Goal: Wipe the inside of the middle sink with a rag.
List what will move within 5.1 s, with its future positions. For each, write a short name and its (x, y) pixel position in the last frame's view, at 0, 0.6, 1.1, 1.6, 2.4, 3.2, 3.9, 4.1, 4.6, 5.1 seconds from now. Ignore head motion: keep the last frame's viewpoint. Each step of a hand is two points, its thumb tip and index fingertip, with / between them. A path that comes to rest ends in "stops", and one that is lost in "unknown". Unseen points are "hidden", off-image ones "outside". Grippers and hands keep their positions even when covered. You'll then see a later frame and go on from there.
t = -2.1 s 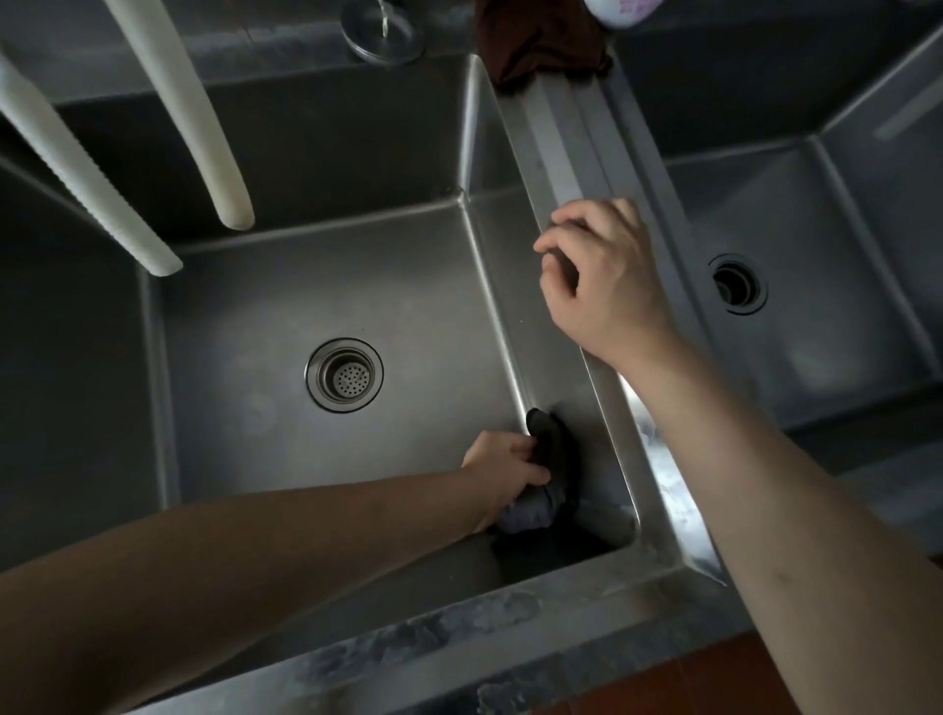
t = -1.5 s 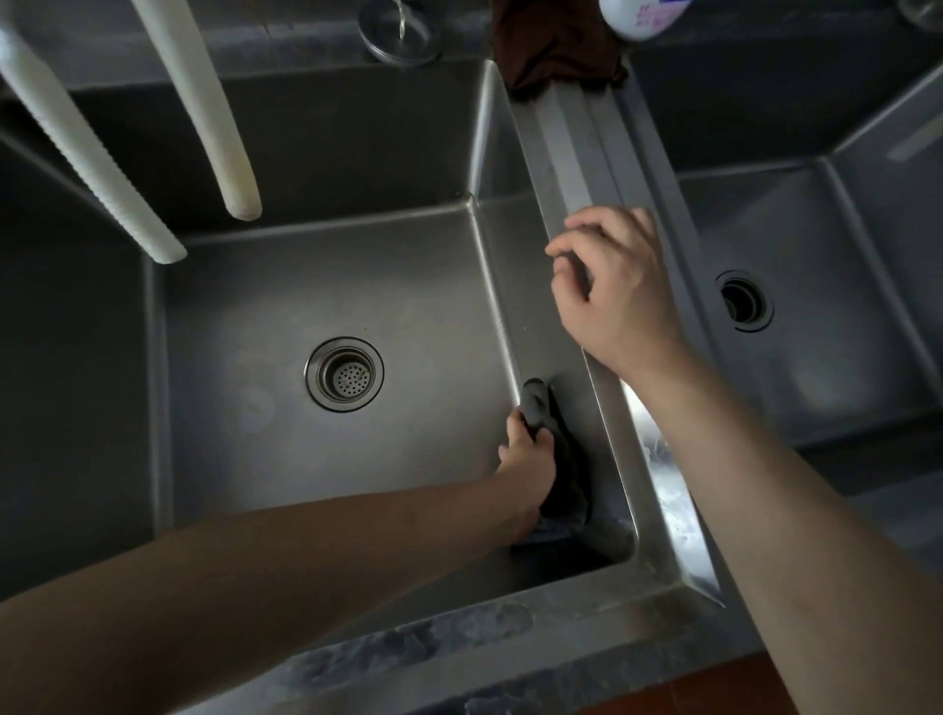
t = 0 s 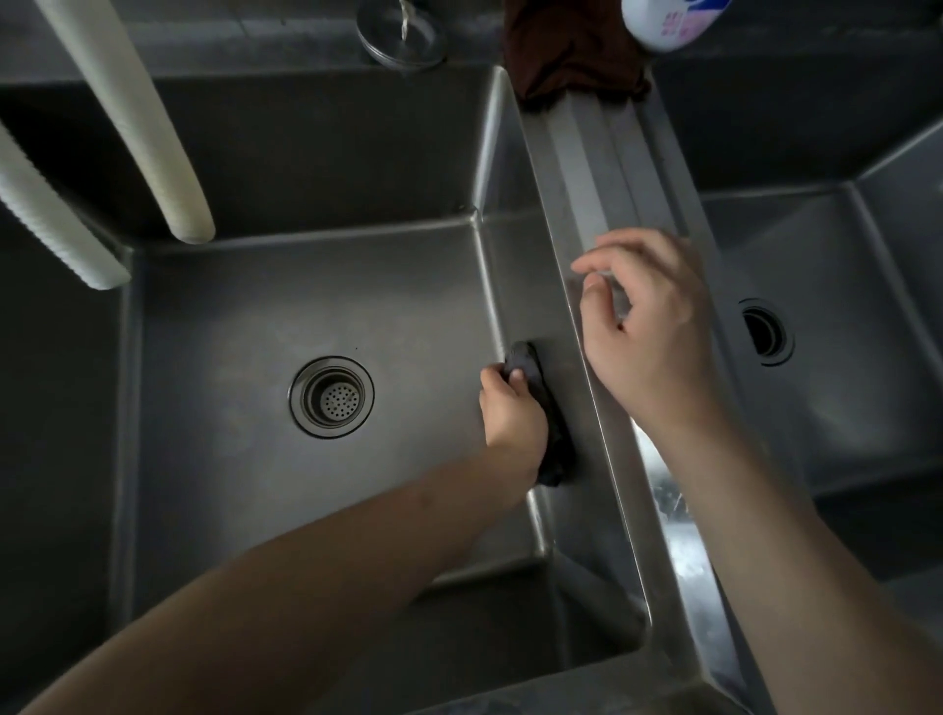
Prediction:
dark gray rag: (542, 413) (499, 272) (507, 248) (509, 191) (544, 271) (535, 443) (572, 539) (586, 542) (514, 559) outside
left hand: (512, 372)/(515, 376) (477, 242)/(475, 236) (487, 217)/(484, 200) (488, 173)/(483, 149) (516, 235)/(513, 211) (514, 434)/(509, 401) (554, 508)/(543, 473) (562, 504)/(558, 478) (500, 522)/(478, 477) outside/(17, 663)
right hand: (608, 277)/(588, 273) (596, 275)/(581, 273) (597, 272)/(584, 275) (595, 272)/(582, 271) (622, 266)/(601, 258) (626, 272)/(600, 270) (631, 279)/(605, 277) (624, 290)/(593, 288) (605, 458)/(568, 432) (305, 710)/(295, 636)

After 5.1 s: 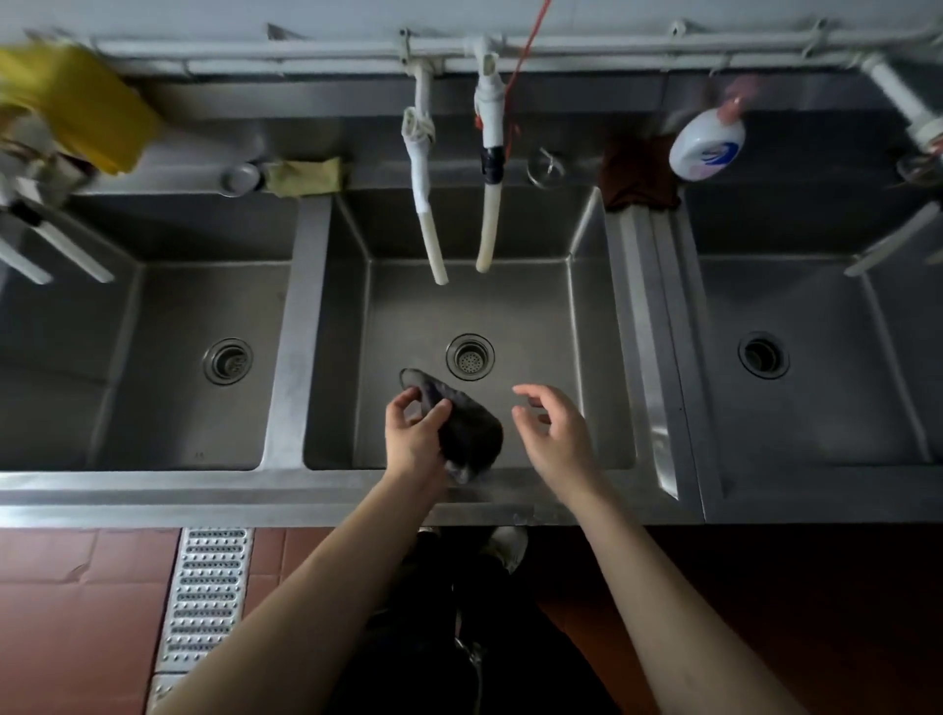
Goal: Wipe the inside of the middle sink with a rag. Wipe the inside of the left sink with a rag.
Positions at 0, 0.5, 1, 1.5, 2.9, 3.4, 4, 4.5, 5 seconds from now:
dark gray rag: (461, 426) (324, 439) (71, 483) outside (103, 389) (169, 394) (218, 311) (167, 359) (168, 293)
left hand: (452, 408)/(427, 393) (301, 407)/(277, 412) (24, 464)/(18, 449) outside (32, 390)/(54, 381) (67, 392)/(85, 383) (64, 384)/(80, 379) (70, 400)/(84, 398) (80, 407)/(93, 405)
right hand: (519, 409)/(515, 392) (332, 447)/(337, 412) (92, 491)/(80, 453) (23, 447)/outside (145, 405)/(150, 395) (174, 417)/(155, 392) (209, 309)/(216, 289) (168, 364)/(156, 348) (155, 290)/(161, 272)

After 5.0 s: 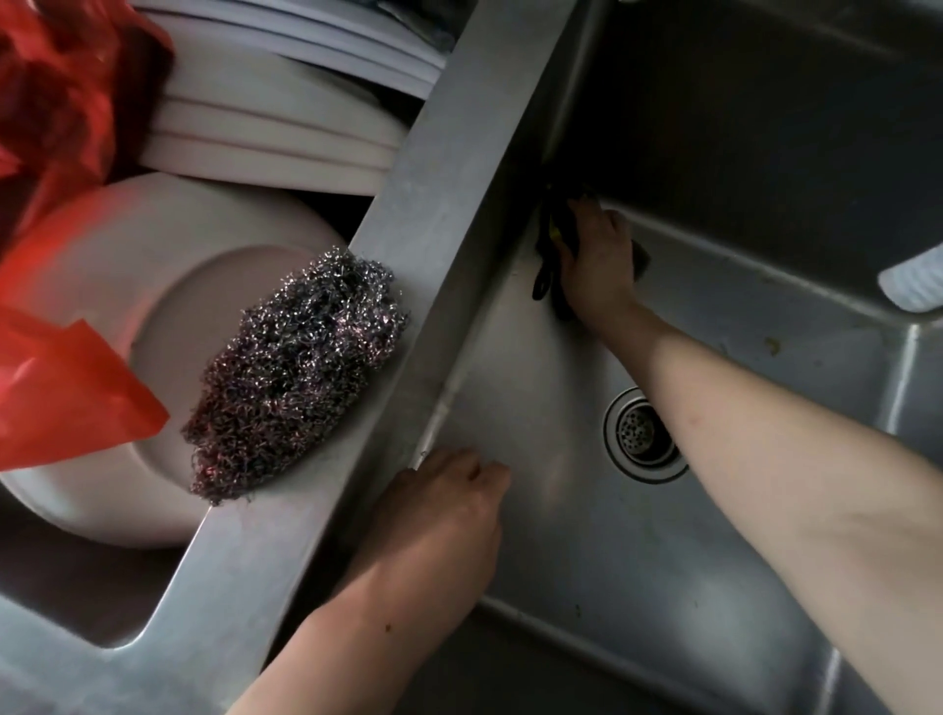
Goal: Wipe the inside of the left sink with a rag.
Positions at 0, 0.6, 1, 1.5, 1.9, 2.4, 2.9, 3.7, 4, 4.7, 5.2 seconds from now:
dark gray rag: (572, 251) (547, 265) (530, 284) (498, 393) (546, 248) (487, 488) (463, 495) (461, 501) (514, 607) (588, 501) (633, 564)
left hand: (489, 508)/(499, 500) (487, 490)/(498, 474) (490, 481)/(499, 461) (480, 480)/(487, 460) (480, 472)/(487, 459) (476, 546)/(494, 513) (391, 614)/(428, 588) (414, 596)/(437, 575) (436, 596)/(479, 569) (525, 582)/(563, 550) (574, 591)/(602, 558)
right hand: (559, 239)/(573, 207) (534, 258)/(538, 229) (515, 275)/(520, 248) (492, 394)/(477, 372) (533, 230)/(537, 206) (457, 497)/(438, 477) (457, 501)/(430, 470) (443, 515)/(414, 504) (535, 612)/(500, 597) (605, 520)/(573, 489) (642, 574)/(613, 547)

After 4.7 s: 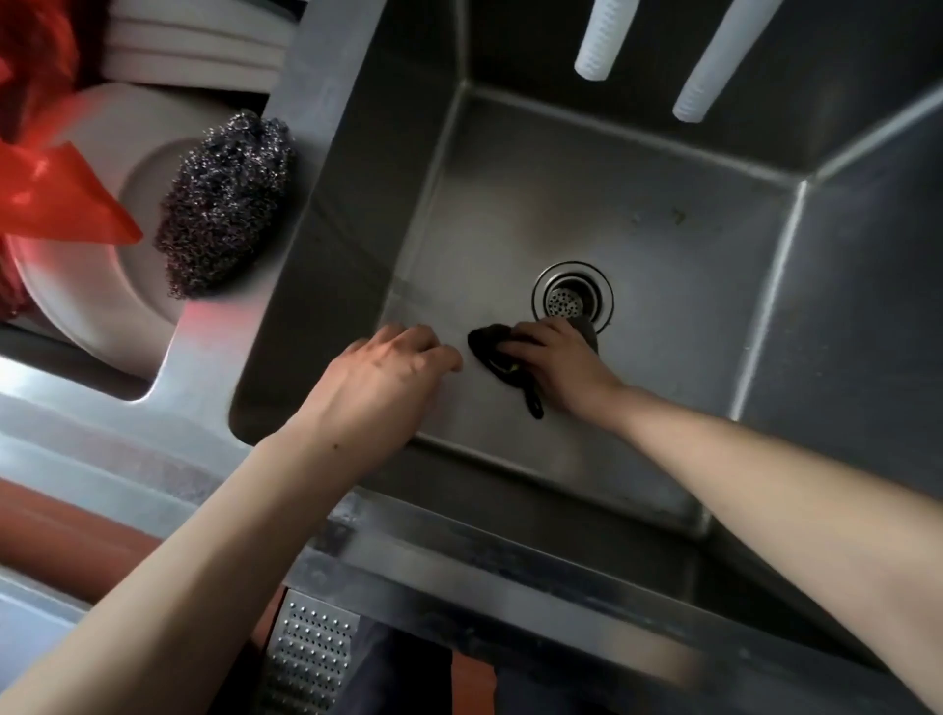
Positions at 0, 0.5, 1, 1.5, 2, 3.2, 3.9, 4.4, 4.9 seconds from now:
dark gray rag: (519, 358) (555, 401) (613, 348) (654, 283) (583, 207) (673, 179) (645, 175) (754, 206) (743, 263)
left hand: (433, 376)/(461, 352) (470, 380)/(494, 359) (529, 347)/(551, 330) (504, 312)/(524, 281) (504, 295)/(527, 254) (505, 290)/(527, 256) (505, 292)/(526, 257) (515, 297)/(524, 258) (522, 285)/(520, 264)
right hand: (535, 373)/(505, 349) (564, 409)/(537, 389) (621, 342)/(617, 311) (641, 300)/(659, 259) (581, 238)/(567, 198) (683, 191)/(680, 156) (653, 192)/(645, 150) (749, 208)/(777, 201) (729, 277)/(739, 254)

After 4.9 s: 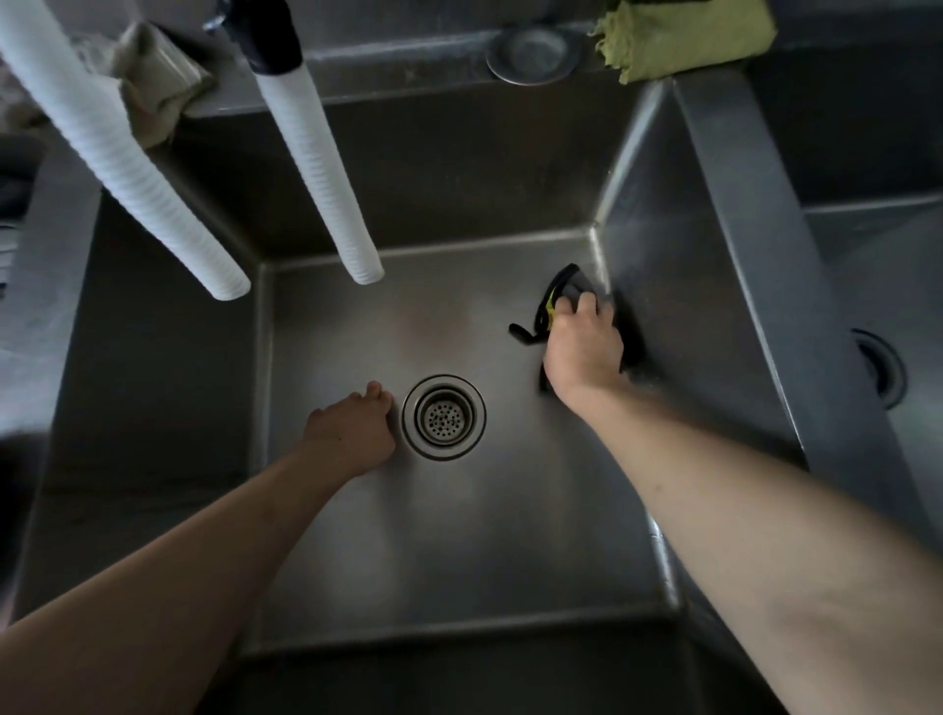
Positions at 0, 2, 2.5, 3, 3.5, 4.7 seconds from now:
dark gray rag: (579, 317) (467, 154) (454, 192) (457, 220) (409, 182) (360, 115)
left hand: (379, 431)/(380, 404) (400, 393)/(404, 332) (398, 391)/(402, 333) (398, 390)/(403, 331) (421, 390)/(413, 335) (409, 388)/(407, 345)
right hand: (573, 334)/(572, 310) (462, 164)/(509, 149) (455, 202)/(490, 181) (471, 238)/(494, 224) (401, 188)/(447, 169) (355, 112)/(399, 108)

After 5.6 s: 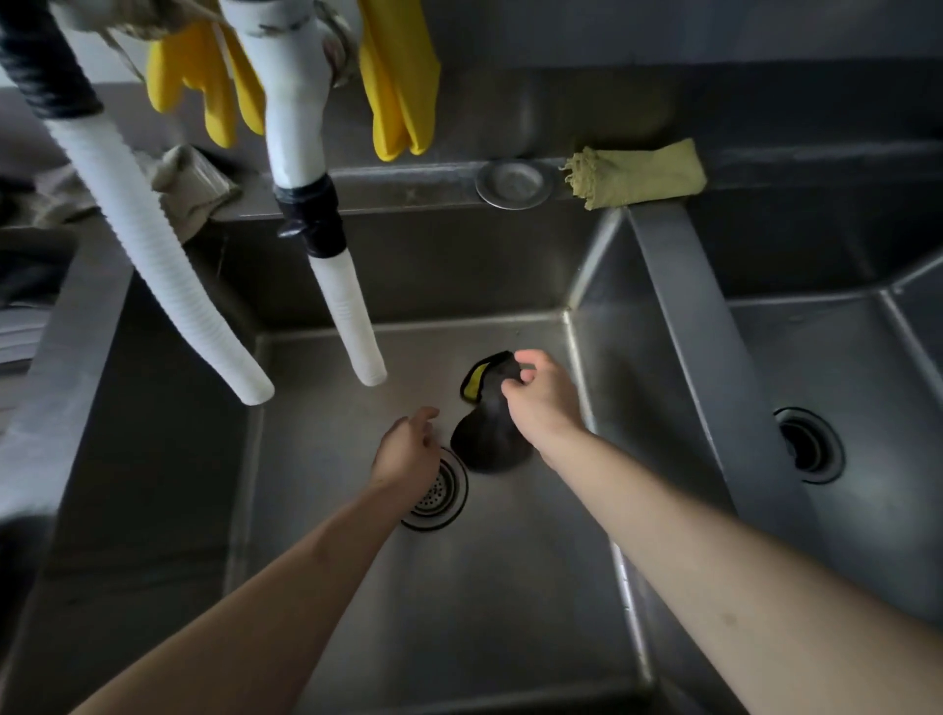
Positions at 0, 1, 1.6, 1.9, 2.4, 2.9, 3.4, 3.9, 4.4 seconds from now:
dark gray rag: (494, 413) (495, 378) (568, 350) (566, 353) (562, 355) (581, 419) (588, 359) (606, 296) (584, 385)
left hand: (428, 430)/(435, 408) (506, 385)/(502, 355) (558, 350)/(543, 311) (562, 352)/(561, 316) (555, 354)/(557, 322) (576, 417)/(576, 382) (577, 340)/(574, 325) (587, 285)/(585, 261) (567, 395)/(570, 373)
right hand: (513, 379)/(516, 352) (664, 286)/(649, 265) (665, 288)/(646, 268) (665, 288)/(647, 271) stops

